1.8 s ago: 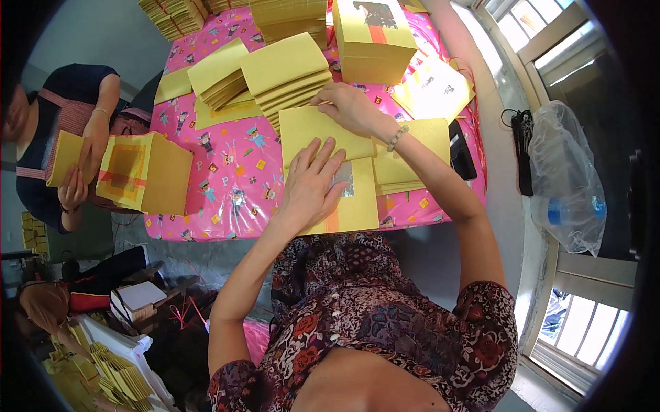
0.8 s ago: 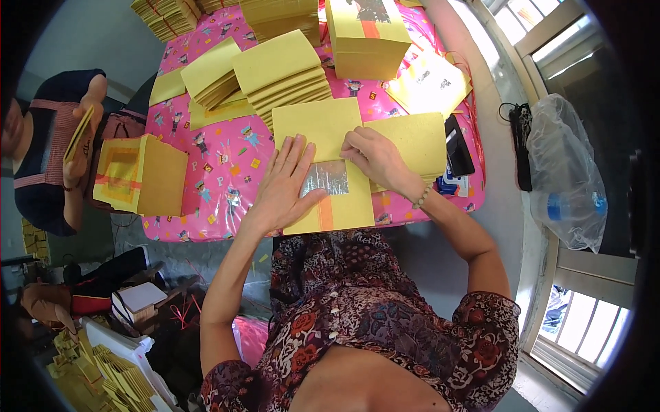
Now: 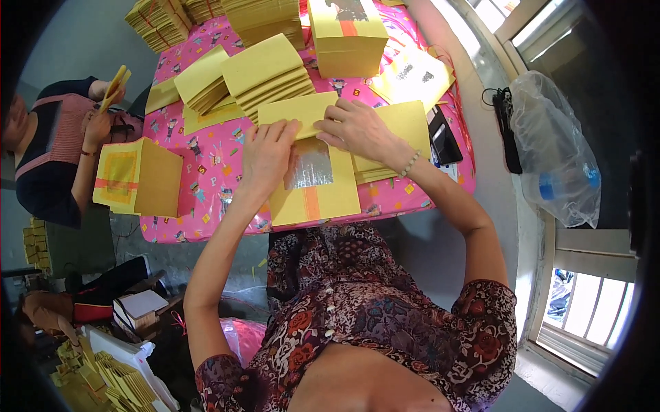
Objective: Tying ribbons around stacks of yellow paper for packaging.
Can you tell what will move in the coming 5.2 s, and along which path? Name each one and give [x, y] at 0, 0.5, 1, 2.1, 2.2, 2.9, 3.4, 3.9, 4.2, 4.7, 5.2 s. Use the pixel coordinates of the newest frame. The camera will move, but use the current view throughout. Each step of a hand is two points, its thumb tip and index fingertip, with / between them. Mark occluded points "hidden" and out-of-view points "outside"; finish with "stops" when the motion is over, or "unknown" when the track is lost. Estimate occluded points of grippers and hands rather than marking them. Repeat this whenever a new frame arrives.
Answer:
yellow joss paper with silver foil: [299, 115] [354, 117] [380, 134] [382, 136] [382, 136] [386, 131] [388, 133] [386, 130] [385, 131] [381, 136] [385, 130]
left hand: [291, 149]/[295, 120] [330, 142]/[350, 117] [368, 172]/[381, 147] [375, 168]/[380, 151] [377, 166]/[381, 150] [372, 153]/[379, 138] [374, 154]/[383, 140] [380, 162]/[384, 144] [379, 163]/[382, 145] [377, 174]/[381, 152] [374, 171]/[382, 135]
right hand: [322, 138]/[325, 126] [392, 118]/[393, 99] [414, 143]/[412, 127] [416, 140]/[416, 131] [416, 139]/[416, 129] [409, 159]/[414, 132] [407, 158]/[413, 135] [408, 151]/[417, 133] [408, 153]/[417, 138] [411, 150]/[415, 143] [415, 132]/[419, 124]

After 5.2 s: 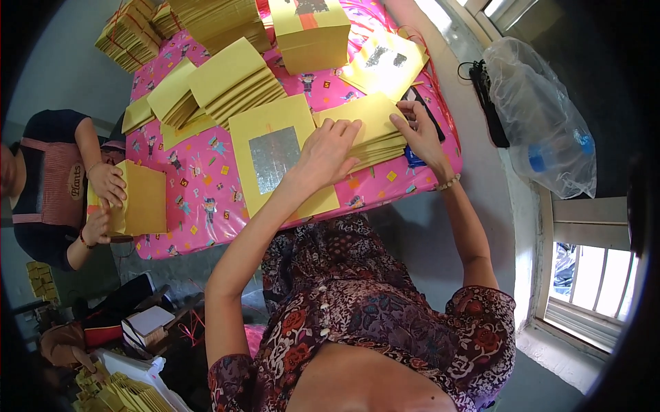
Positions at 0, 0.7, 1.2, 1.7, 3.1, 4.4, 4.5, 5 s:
yellow joss paper with silver foil: [276, 160] [282, 156] [282, 158] [282, 157] [282, 128] stops
left hand: [353, 162]/[357, 124] [294, 220]/[283, 195] [292, 219]/[279, 210] [290, 210]/[282, 209] [302, 163]/[290, 121] stops
right hand: [392, 117]/[396, 108] [326, 214]/[323, 190] [321, 207]/[329, 197] [322, 202]/[324, 196] [280, 94]/[281, 91] [268, 105]/[267, 104] stops

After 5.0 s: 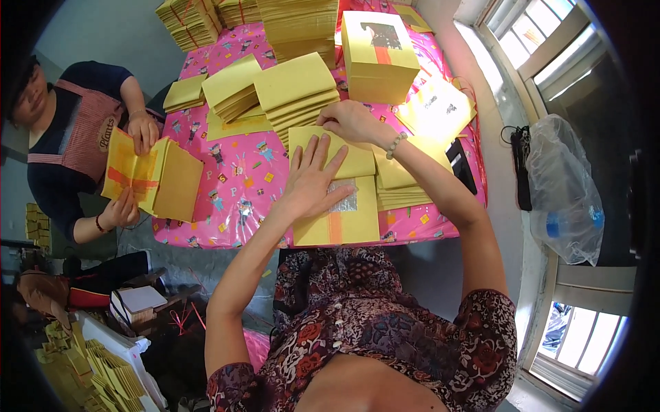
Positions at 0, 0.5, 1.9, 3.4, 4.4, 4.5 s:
yellow joss paper with silver foil: [332, 152] [330, 151] [329, 150] [404, 138] [403, 164] [403, 164]
left hand: [350, 189]/[342, 147] [351, 194]/[340, 148] [351, 196]/[340, 147] [391, 168]/[407, 151] [387, 197]/[394, 188] [387, 196]/[395, 187]
right hand: [325, 125]/[322, 123] [354, 171]/[362, 162] [352, 178]/[360, 168] [438, 145]/[435, 126] [425, 167]/[424, 175] [424, 166]/[424, 174]

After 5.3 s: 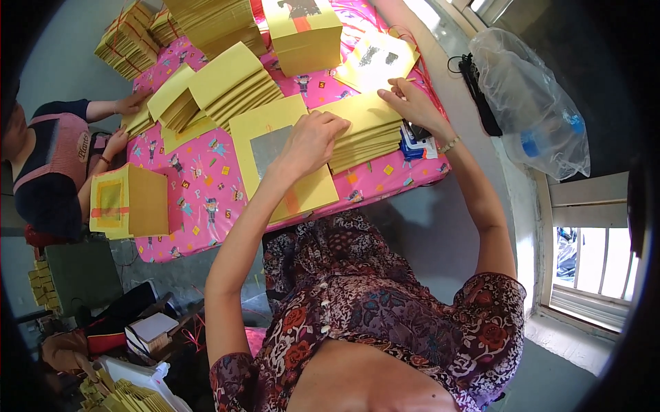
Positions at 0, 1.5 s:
left hand: [333, 134]/[345, 126] [286, 205]/[279, 207]
right hand: [379, 93]/[392, 86] [313, 202]/[317, 195]

